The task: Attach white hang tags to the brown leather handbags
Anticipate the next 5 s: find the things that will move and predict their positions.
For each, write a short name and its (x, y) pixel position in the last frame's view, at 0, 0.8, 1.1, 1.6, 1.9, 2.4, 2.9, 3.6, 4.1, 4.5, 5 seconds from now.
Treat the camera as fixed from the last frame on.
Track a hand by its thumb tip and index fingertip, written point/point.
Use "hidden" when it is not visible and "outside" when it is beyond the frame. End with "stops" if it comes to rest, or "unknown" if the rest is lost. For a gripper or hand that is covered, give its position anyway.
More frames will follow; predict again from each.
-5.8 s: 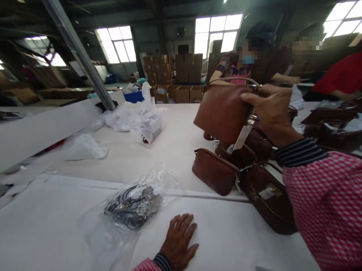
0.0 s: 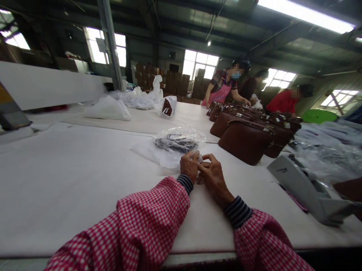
brown leather handbag: (246, 141) (244, 142) (244, 142) (240, 168) (238, 168) (243, 177) (250, 179) (275, 192) (275, 192) (275, 192) (271, 189)
small white paper pieces: (200, 159) hidden hidden hidden hidden hidden (218, 147) (251, 173) (281, 179) (271, 206) (264, 189)
left hand: (197, 152)/(199, 159) (208, 156)/(206, 166) (209, 157)/(205, 166) (208, 157)/(207, 166) (206, 156)/(205, 164) (204, 152)/(204, 160) (222, 139)/(220, 149) (276, 180)/(261, 184) (272, 178)/(253, 190) (280, 210)/(268, 213) (272, 193)/(263, 196)
right hand: (195, 161)/(202, 160) (252, 124)/(254, 123) (253, 124)/(253, 126) (258, 129)/(250, 126) (260, 148)/(242, 144) (256, 141)/(259, 144) (246, 142)/(248, 147) (263, 166)/(262, 171) (291, 172)/(287, 179) (283, 204)/(276, 208) (289, 183)/(280, 177)

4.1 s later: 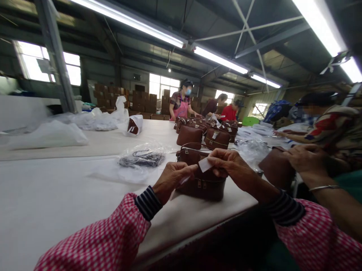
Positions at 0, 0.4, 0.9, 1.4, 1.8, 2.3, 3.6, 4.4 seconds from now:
small white paper pieces: (204, 165) (203, 185) (201, 176) (199, 175) (200, 177) (198, 172) (205, 173) (205, 171)
left hand: (198, 165)/(193, 178) (207, 185)/(205, 192) (205, 177)/(203, 182) (201, 175)/(201, 180) (203, 175)/(203, 183) (201, 171)/(200, 177) (208, 169)/(205, 171) (206, 165)/(204, 170)
right hand: (206, 159)/(209, 164) (206, 180)/(207, 186) (213, 167)/(209, 165) (208, 166)/(201, 165) (204, 165)/(202, 165) (205, 165)/(201, 165) (209, 163)/(207, 161) (211, 164)/(208, 162)

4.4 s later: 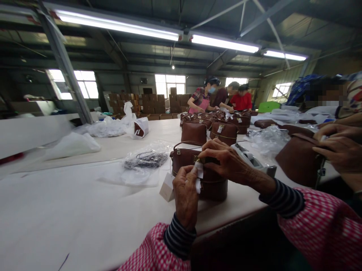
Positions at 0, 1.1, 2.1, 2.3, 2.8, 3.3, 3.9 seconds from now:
right hand: (205, 163)/(201, 161) (200, 162)/(200, 161) (198, 161)/(198, 163) (198, 161)/(198, 164) (198, 161)/(198, 164) (206, 155)/(200, 152) (202, 159)/(195, 161)

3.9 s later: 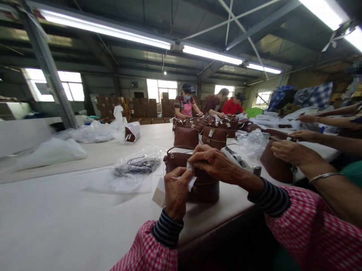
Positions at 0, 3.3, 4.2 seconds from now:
brown leather handbag: (194, 177) (194, 175) (182, 175)

